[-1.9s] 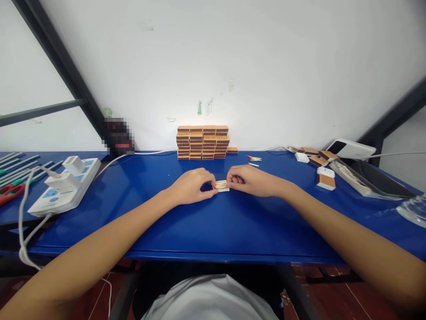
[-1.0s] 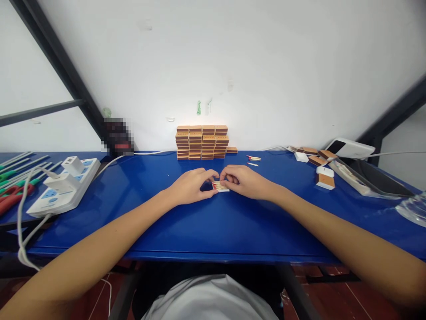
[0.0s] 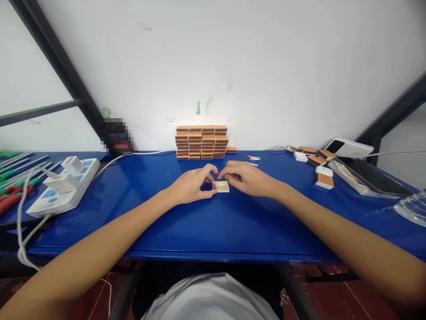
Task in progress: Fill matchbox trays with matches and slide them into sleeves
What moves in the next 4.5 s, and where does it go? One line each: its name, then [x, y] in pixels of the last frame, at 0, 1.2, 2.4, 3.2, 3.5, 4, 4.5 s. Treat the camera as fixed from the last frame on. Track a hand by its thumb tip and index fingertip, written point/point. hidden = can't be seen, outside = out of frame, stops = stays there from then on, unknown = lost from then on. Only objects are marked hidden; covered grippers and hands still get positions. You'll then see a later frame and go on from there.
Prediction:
red-tipped match: [253, 164] [231, 171] [219, 183] hidden hidden hidden hidden
red-tipped match: hidden hidden hidden hidden [253, 161] [234, 168] [222, 185]
left hand: [215, 193]/[218, 176] [215, 193]/[220, 176] [216, 192]/[218, 185] [216, 192]/[218, 183] [215, 192]/[220, 180] [216, 192]/[223, 171] [216, 192]/[223, 172]
right hand: [227, 176]/[218, 182] [232, 170]/[236, 174] [225, 182]/[226, 183] [257, 159]/[257, 160] [254, 161]/[258, 164] [236, 168]/[239, 171] [232, 172]/[233, 175]

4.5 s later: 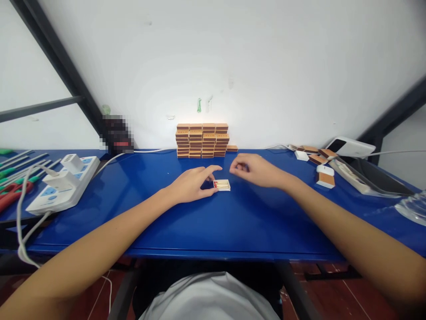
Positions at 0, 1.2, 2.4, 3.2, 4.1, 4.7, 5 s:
red-tipped match: hidden [255, 162] [223, 183] hidden hidden hidden hidden
red-tipped match: hidden hidden [254, 164] [244, 165] [223, 182] hidden hidden
left hand: [216, 190]/[224, 170] [217, 190]/[224, 171] [216, 190]/[223, 170] [217, 190]/[224, 170] [217, 191]/[222, 176] [218, 190]/[219, 187] [217, 190]/[219, 187]
right hand: [233, 170]/[233, 173] [257, 163]/[260, 165] [226, 183]/[229, 185] [246, 166]/[251, 170] [227, 182]/[230, 183] [256, 160]/[257, 161] [257, 158]/[258, 160]

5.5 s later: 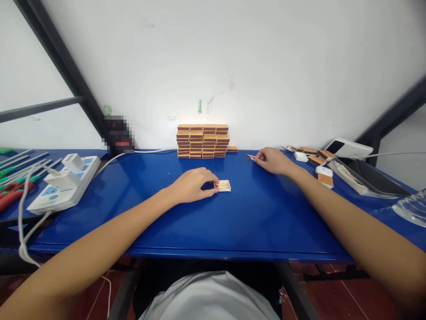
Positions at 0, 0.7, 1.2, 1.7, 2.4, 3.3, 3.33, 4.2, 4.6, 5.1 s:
red-tipped match: [254, 158] [239, 163] [223, 182] hidden hidden hidden hidden hidden hidden hidden
red-tipped match: hidden hidden hidden [254, 159] [253, 161] [220, 184] [220, 184] hidden hidden hidden
left hand: [218, 191]/[220, 186] [217, 190]/[223, 173] [217, 190]/[219, 187] [217, 190]/[221, 181] [217, 191]/[223, 178] stops
right hand: [256, 161]/[257, 163] [238, 162]/[242, 166] [227, 173]/[229, 176] [256, 160]/[258, 161] [252, 161]/[255, 162] [225, 184]/[227, 187] [225, 184]/[227, 187] [221, 185]/[225, 185] stops

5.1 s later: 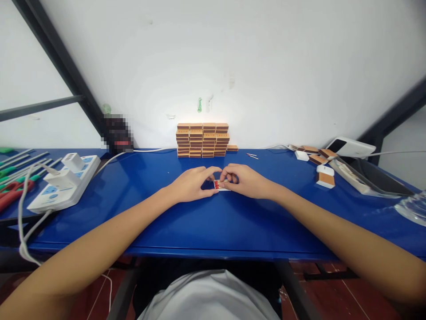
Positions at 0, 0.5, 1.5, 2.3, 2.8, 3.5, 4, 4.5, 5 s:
left hand: [218, 192]/[223, 175] [217, 191]/[223, 174] [217, 190]/[218, 185] [217, 191]/[221, 177] [218, 192]/[218, 185] stops
right hand: [220, 184]/[223, 184] [219, 184]/[223, 183] [234, 151]/[233, 148] [303, 147]/[311, 150] [299, 147]/[301, 148] [300, 147]/[304, 148] [305, 144]/[309, 145] unknown

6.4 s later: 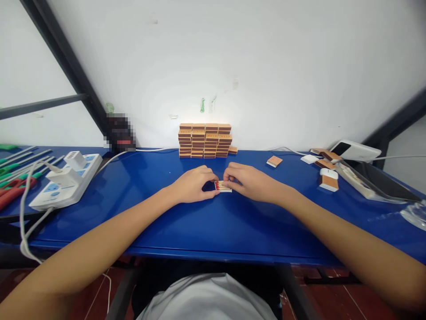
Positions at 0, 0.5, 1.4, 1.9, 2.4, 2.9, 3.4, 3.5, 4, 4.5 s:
brown matchbox sleeve: [274, 161] [274, 161] [274, 161] [274, 161] [274, 161] [272, 162] [245, 178] [245, 178] [238, 179] [237, 179]
right hand: [223, 183]/[228, 186] [225, 184]/[227, 185] [223, 187]/[223, 189] [223, 186]/[224, 187] [225, 186]/[225, 186] [265, 159]/[278, 163] [248, 181]/[238, 168] [247, 183]/[243, 170] [238, 185]/[248, 181] [248, 181]/[226, 173]

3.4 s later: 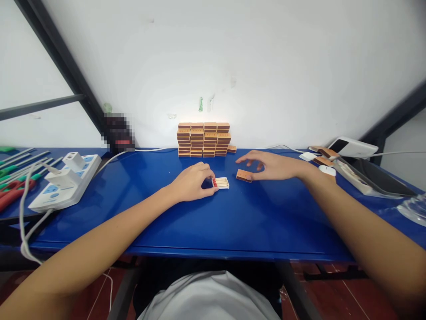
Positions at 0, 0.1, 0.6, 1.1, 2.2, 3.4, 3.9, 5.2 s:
white matchbox tray: [221, 183] [220, 181] [220, 180] [218, 179] [218, 180] [217, 175] [216, 171] [214, 168]
brown matchbox sleeve: [244, 176] [244, 176] [237, 177] [236, 178] [234, 178] [231, 174] [231, 170] [228, 167]
left hand: [217, 189]/[215, 183] [217, 187]/[213, 182] [216, 186]/[215, 181] [214, 186]/[214, 180] [214, 186]/[213, 180] [213, 180]/[212, 175] [214, 176]/[211, 172] [218, 173]/[211, 169]
right hand: [247, 179]/[237, 166] [246, 181]/[242, 169] [237, 184]/[247, 179] [247, 179]/[225, 172] [236, 185]/[233, 177] [233, 182]/[231, 174] [232, 175]/[229, 169] [227, 171]/[226, 164]

